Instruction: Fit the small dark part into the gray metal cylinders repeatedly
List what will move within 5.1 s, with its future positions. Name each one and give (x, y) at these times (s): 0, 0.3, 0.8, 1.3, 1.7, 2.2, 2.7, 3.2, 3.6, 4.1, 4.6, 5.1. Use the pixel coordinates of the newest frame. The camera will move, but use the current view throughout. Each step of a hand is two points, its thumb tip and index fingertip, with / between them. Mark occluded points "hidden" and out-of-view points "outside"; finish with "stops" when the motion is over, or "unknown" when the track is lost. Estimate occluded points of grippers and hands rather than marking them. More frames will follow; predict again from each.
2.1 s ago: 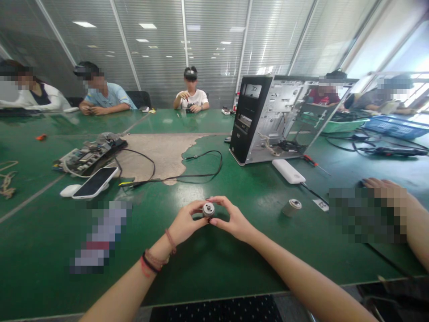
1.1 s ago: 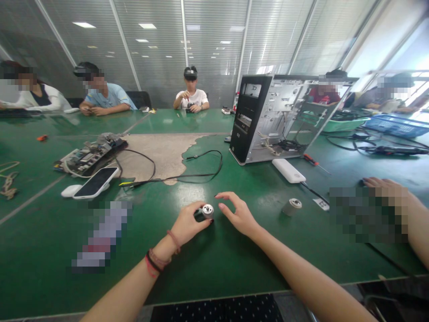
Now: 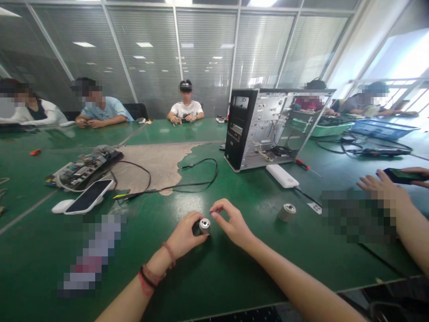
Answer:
gray metal cylinder: (204, 226) (204, 227) (205, 229) (210, 220) (275, 185) (278, 196) stops
small dark metal insert: (211, 211) (213, 232) (215, 234) (215, 234) (215, 234) (215, 234) (214, 235) (279, 185) (283, 190) (280, 192) hidden hidden
left hand: (207, 235)/(207, 224) (208, 236)/(207, 227) (199, 239)/(208, 227) (193, 227)/(203, 225) stops
right hand: (214, 216)/(211, 214) (216, 234)/(214, 235) (216, 230)/(211, 223) (210, 227)/(208, 212) (268, 187)/(271, 183) (275, 195)/(275, 189) (216, 241)/(214, 236) (279, 189)/(277, 187) (285, 193)/(282, 192) (282, 193)/(281, 193) (291, 204)/(290, 196) (280, 217)/(286, 203)

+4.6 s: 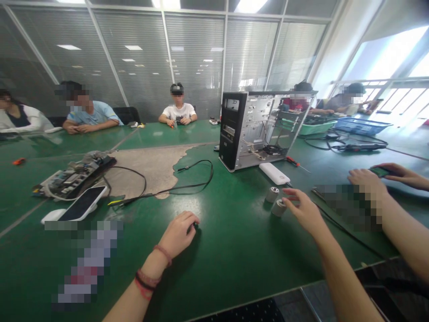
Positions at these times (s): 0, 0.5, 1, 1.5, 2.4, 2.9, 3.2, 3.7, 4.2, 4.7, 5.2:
gray metal cylinder: (279, 207) (275, 208) (213, 212) (209, 220) (213, 218) (215, 220) (212, 221) (204, 221) (204, 225) stops
left hand: (191, 225)/(199, 225) (193, 226)/(201, 223) (190, 222)/(196, 212) (191, 225)/(199, 214) (190, 225)/(199, 218) (191, 224)/(199, 221) (192, 224)/(200, 222) (195, 228)/(203, 223) (204, 234)/(205, 225) (205, 234)/(208, 222) (206, 233)/(208, 223)
right hand: (282, 198)/(281, 191) (273, 211)/(278, 198) (213, 212)/(213, 202) (210, 210)/(206, 214) (214, 209)/(209, 215) (213, 211)/(208, 218) (213, 211)/(208, 216) (207, 227)/(204, 216) (208, 230)/(201, 218) (210, 222)/(204, 218) (207, 221)/(203, 221)

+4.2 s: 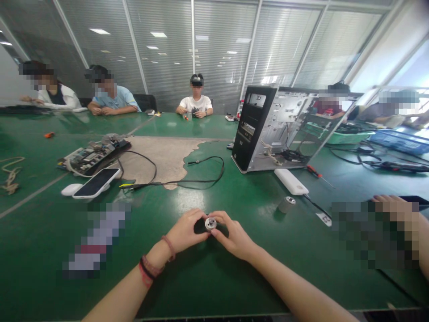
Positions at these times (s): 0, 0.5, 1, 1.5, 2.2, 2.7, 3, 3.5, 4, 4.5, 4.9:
gray metal cylinder: (210, 224) (209, 223) (208, 223) (210, 224) (210, 225) (266, 197) (315, 214) (296, 216) stops
small dark metal insert: hidden hidden (211, 220) (218, 226) (219, 226) (219, 226) (219, 226) (219, 226) (217, 227) (292, 202) (304, 209)
left hand: (209, 233)/(211, 223) (210, 233)/(214, 221) (211, 232)/(214, 222) (211, 232)/(214, 223) (197, 225)/(204, 224) (197, 223)/(205, 225) (196, 222)/(203, 222) (193, 218)/(199, 218) (193, 218)/(198, 217) (196, 220)/(200, 219) (196, 222)/(201, 221)
right hand: (214, 230)/(209, 217) (217, 222)/(211, 217) (214, 221)/(211, 220) (221, 227)/(219, 227) (209, 237)/(208, 217) (263, 203)/(266, 192) (306, 213)/(316, 210) (294, 218)/(300, 207) (222, 233)/(219, 228) (292, 206)/(291, 203) (305, 213)/(303, 211)

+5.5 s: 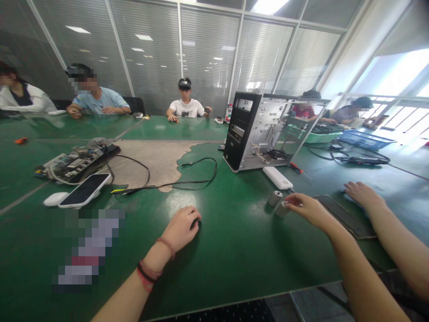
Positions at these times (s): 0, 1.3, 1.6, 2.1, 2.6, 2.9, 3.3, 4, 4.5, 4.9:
gray metal cylinder: (275, 199) (210, 216) (208, 222) (208, 220) (211, 226) (215, 218) (219, 213) (218, 218) (212, 220) (210, 219)
left hand: (196, 223)/(201, 222) (194, 220)/(199, 219) (196, 222)/(202, 220) (197, 221)/(204, 220) (197, 221)/(203, 219) (198, 220)/(203, 219) (197, 220)/(203, 218) (198, 220)/(203, 219) (202, 223)/(209, 218) (207, 228)/(210, 215)
right hand: (286, 203)/(286, 202) (215, 220)/(207, 208) (212, 230)/(208, 213) (212, 227)/(209, 215) (215, 218)/(214, 214) (218, 210)/(212, 215) (221, 209)/(213, 215) (220, 209)/(215, 212) (216, 227)/(213, 216) (214, 228)/(211, 212)

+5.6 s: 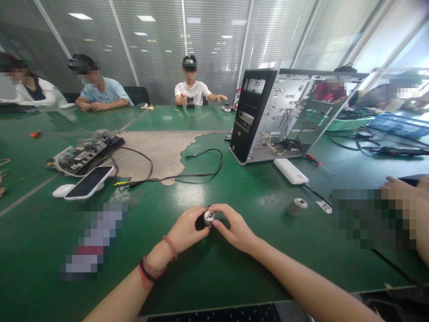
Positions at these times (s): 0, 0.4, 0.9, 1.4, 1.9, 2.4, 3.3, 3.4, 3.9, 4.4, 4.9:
gray metal cylinder: (208, 218) (207, 220) (209, 219) (207, 218) (207, 219) (207, 222) (290, 190) (291, 192) (293, 195) stops
small dark metal insert: hidden hidden (218, 206) (217, 222) hidden hidden (219, 224) (219, 224) (240, 202) (260, 182) (292, 185)
left hand: (209, 227)/(212, 220) (210, 226)/(212, 219) (209, 227)/(212, 220) (207, 226)/(208, 219) (208, 230)/(206, 219) (205, 231)/(203, 220) (202, 223)/(205, 219) (201, 222)/(205, 219) (199, 215)/(201, 216) stops
right hand: (215, 223)/(209, 212) (213, 218)/(208, 216) (221, 211)/(217, 210) (221, 224)/(217, 225) (211, 227)/(208, 212) (207, 229)/(205, 215) (288, 191)/(291, 187) (288, 192)/(292, 187) (220, 227)/(218, 219) (263, 188)/(260, 185) (294, 187)/(293, 186)

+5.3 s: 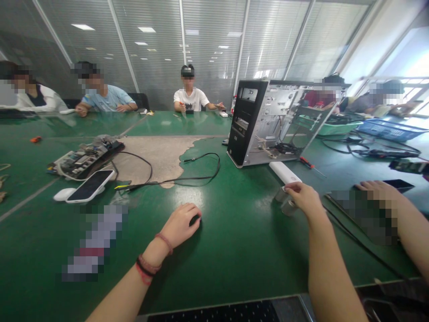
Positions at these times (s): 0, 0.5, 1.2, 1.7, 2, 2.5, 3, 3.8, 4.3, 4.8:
gray metal cylinder: (289, 207) (290, 207) (251, 212) (212, 217) (218, 212) (213, 215) (210, 218) (204, 217) (206, 217) (208, 213)
left hand: (199, 219)/(201, 219) (199, 221)/(201, 222) (199, 223)/(201, 224) (198, 218)/(201, 218) (201, 217)/(204, 220) (207, 213)/(204, 216) (208, 219)/(201, 215) (208, 221)/(200, 214) (208, 223)/(209, 213) (206, 222)/(208, 209)
right hand: (286, 189)/(286, 188) (290, 206)/(291, 198) (254, 208)/(255, 196) (215, 206)/(209, 212) (219, 203)/(214, 212) (216, 208)/(215, 207) (212, 215)/(210, 206) (210, 218)/(210, 208) (210, 226)/(206, 214) (220, 220)/(215, 206)

